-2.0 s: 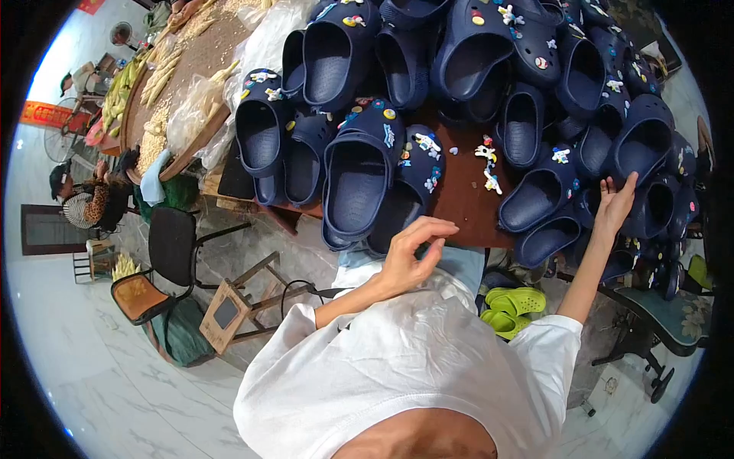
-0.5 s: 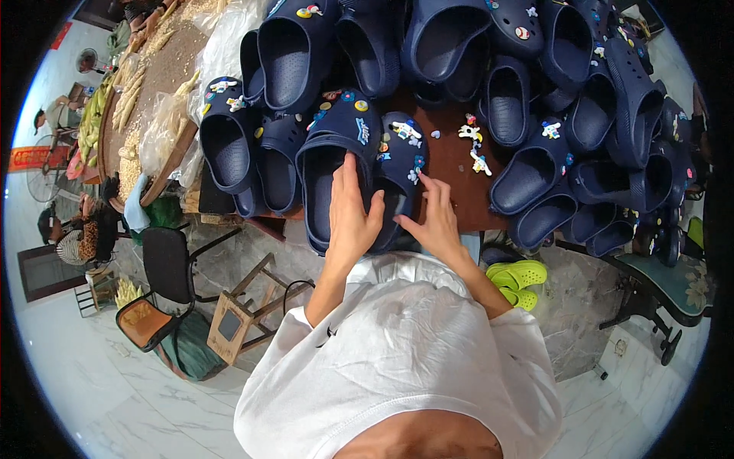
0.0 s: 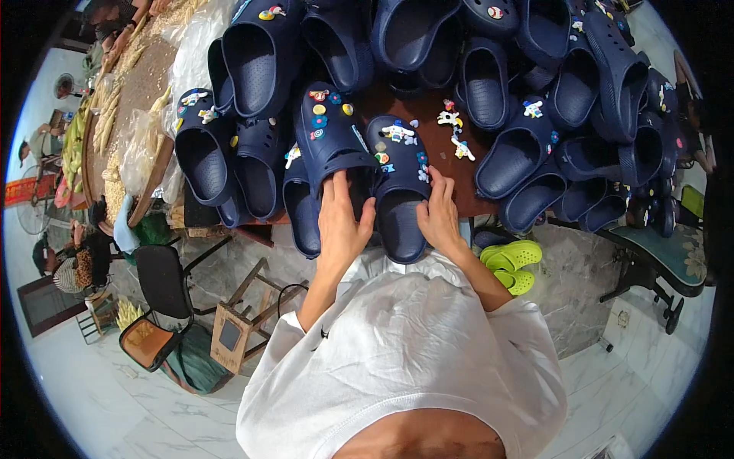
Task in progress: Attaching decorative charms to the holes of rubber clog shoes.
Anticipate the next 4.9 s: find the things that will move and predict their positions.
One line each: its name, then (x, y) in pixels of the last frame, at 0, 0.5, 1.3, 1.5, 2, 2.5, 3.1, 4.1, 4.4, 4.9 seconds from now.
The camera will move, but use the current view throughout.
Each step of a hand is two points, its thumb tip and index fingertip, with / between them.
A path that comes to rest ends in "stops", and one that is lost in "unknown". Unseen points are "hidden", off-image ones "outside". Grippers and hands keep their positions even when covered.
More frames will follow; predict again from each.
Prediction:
left hand: (365, 198)/(340, 163) (399, 209)/(397, 189) (417, 194)/(417, 162) (424, 191)/(422, 159) (428, 192)/(427, 165) (422, 198)/(428, 179) (418, 202)/(424, 177) unknown
right hand: (425, 202)/(433, 168) (452, 181)/(456, 163) (427, 179)/(444, 163) (427, 176)/(442, 165) (439, 174)/(442, 165) (453, 148)/(446, 141) (427, 165)/(440, 162) (427, 156)/(439, 154) (434, 153)/(440, 155) (440, 148)/(446, 138)

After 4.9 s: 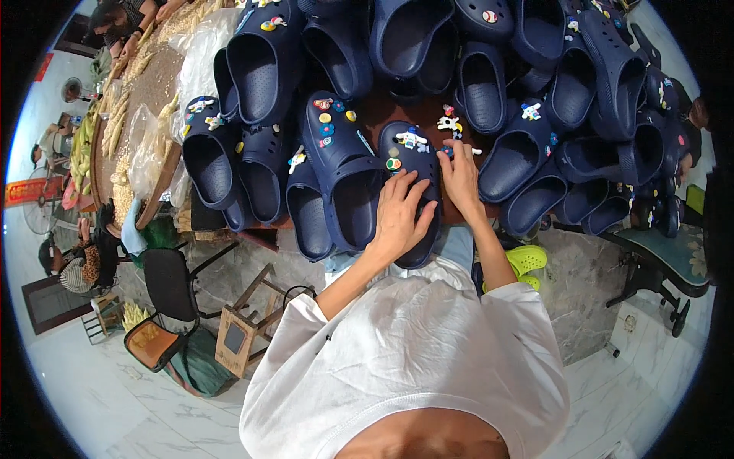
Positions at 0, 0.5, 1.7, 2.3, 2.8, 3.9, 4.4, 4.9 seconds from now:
white cartoon dog charm: (411, 139) (411, 136) hidden (424, 133) (443, 124) hidden hidden hidden
left hand: (429, 205)/(427, 181) (425, 173)/(425, 142) (421, 155)/(418, 123) (417, 156)/(413, 124) (431, 193)/(429, 175) (434, 191)/(429, 169) (435, 191)/(420, 157) (440, 190)/(417, 155)
right hand: (441, 153)/(447, 143) (432, 150)/(435, 134) (415, 144)/(417, 129) (415, 136)/(426, 132) (425, 139)/(443, 132) (430, 131)/(432, 123) (401, 153)/(394, 145) (395, 147)/(406, 142)

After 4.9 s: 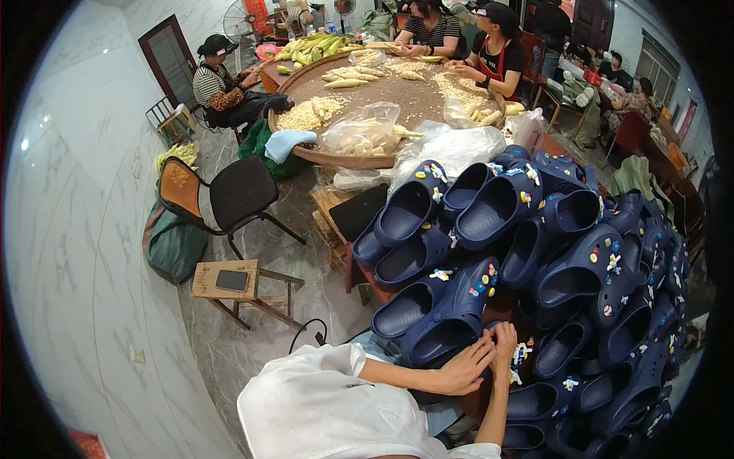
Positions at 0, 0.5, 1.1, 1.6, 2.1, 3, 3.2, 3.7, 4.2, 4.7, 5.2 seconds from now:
blue lettering charm: hidden hidden hidden hidden hidden (472, 339) (472, 339) (470, 344) (469, 342) (488, 341) (507, 340)
left hand: (478, 379)/(493, 348) (479, 380)/(495, 356) (478, 384)/(480, 377) (479, 382)/(478, 376) (480, 383)/(477, 377) (472, 382)/(477, 377) (467, 376)/(477, 373) (454, 349)/(458, 333) (452, 338)/(453, 321) (447, 337)/(449, 320) (452, 355)/(455, 333)
right hand: (485, 331)/(493, 335) (517, 332)/(518, 344) (481, 338)/(484, 331) (476, 340)/(481, 334) (479, 336)/(483, 338) (520, 337)/(520, 341) (518, 342)/(521, 342) (474, 356)/(481, 354) (465, 349)/(482, 343) (460, 339)/(475, 341) (510, 346)/(509, 353)

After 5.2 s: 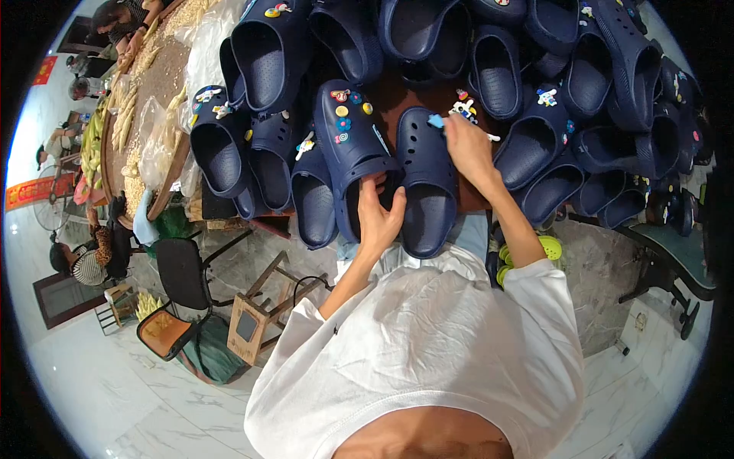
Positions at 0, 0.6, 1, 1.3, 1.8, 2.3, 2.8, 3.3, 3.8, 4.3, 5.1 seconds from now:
navy clog with cartoon charms: (427, 181) (427, 181) (423, 182) (451, 162) (571, 41) (595, 4) stops
navy strapped clog with charms: (358, 158) (352, 158) (349, 158) (366, 169) (399, 176) (406, 180) stops
blue lettering charm: (436, 120) (463, 125) hidden hidden hidden hidden hidden hidden hidden hidden hidden
blue lettering charm: (381, 139) (381, 139) (381, 139) (381, 139) (381, 139) (381, 139) (381, 139) (381, 139) (381, 139) (422, 165) (447, 160)
left hand: (402, 190)/(381, 170) (390, 175)/(380, 168) (375, 165)/(372, 162) (363, 175)/(368, 170) (383, 179)/(390, 178) (390, 183)/(396, 181) (394, 178)/(404, 176) (407, 186)/(408, 178) (420, 208)/(417, 202) (389, 164)/(376, 152) (374, 151)/(375, 154)
right hand: (445, 122)/(453, 128) (445, 182)/(465, 162) (443, 211)/(455, 204) (480, 202)/(491, 185) (593, 75)/(601, 72) (616, 16)/(628, 23) (619, 23)/(633, 19) (617, 31)/(639, 29) (448, 158)/(448, 150) (425, 167)/(441, 167) (453, 151)/(452, 150)

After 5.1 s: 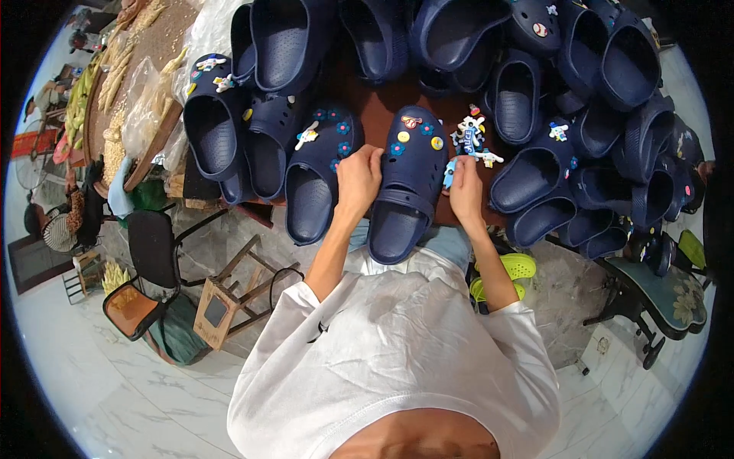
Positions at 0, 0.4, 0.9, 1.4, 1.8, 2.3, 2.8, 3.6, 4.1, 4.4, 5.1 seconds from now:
blue lettering charm: (451, 172) (455, 147) (455, 147) (455, 147) hidden hidden hidden hidden hidden hidden hidden
left hand: (380, 150)/(379, 153) (402, 145)/(404, 143) (452, 180)/(456, 170) (421, 196)/(420, 178) (412, 157)/(383, 143) (393, 145)/(381, 145) (415, 148)/(409, 134) (421, 148)/(391, 127) (413, 130)/(398, 122) (409, 135)/(403, 127) (404, 133)/(397, 123)
right hand: (456, 163)/(454, 161) (473, 161)/(471, 149) (463, 166)/(450, 162) (457, 144)/(467, 134) (426, 140)/(448, 138) (443, 139)/(450, 139) (446, 149)/(446, 140) (453, 135)/(459, 127) (425, 126)/(436, 114) (425, 126)/(436, 113) (427, 116)/(427, 107)

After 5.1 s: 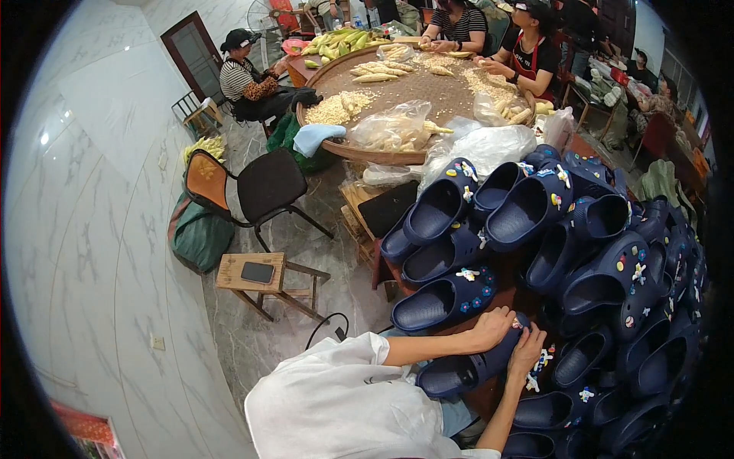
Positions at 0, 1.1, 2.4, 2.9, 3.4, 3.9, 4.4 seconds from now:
left hand: (505, 326)/(507, 317) (502, 326)/(506, 317) (512, 345)/(509, 338) (499, 349)/(503, 339) (465, 344)/(470, 339) (445, 314)/(446, 303) (455, 308)/(457, 298)
right hand: (526, 328)/(530, 323) (513, 322)/(520, 325) (495, 355)/(516, 343) (513, 363)/(524, 360) (529, 363)/(540, 361) (482, 392)/(494, 387) (449, 387)/(479, 385)

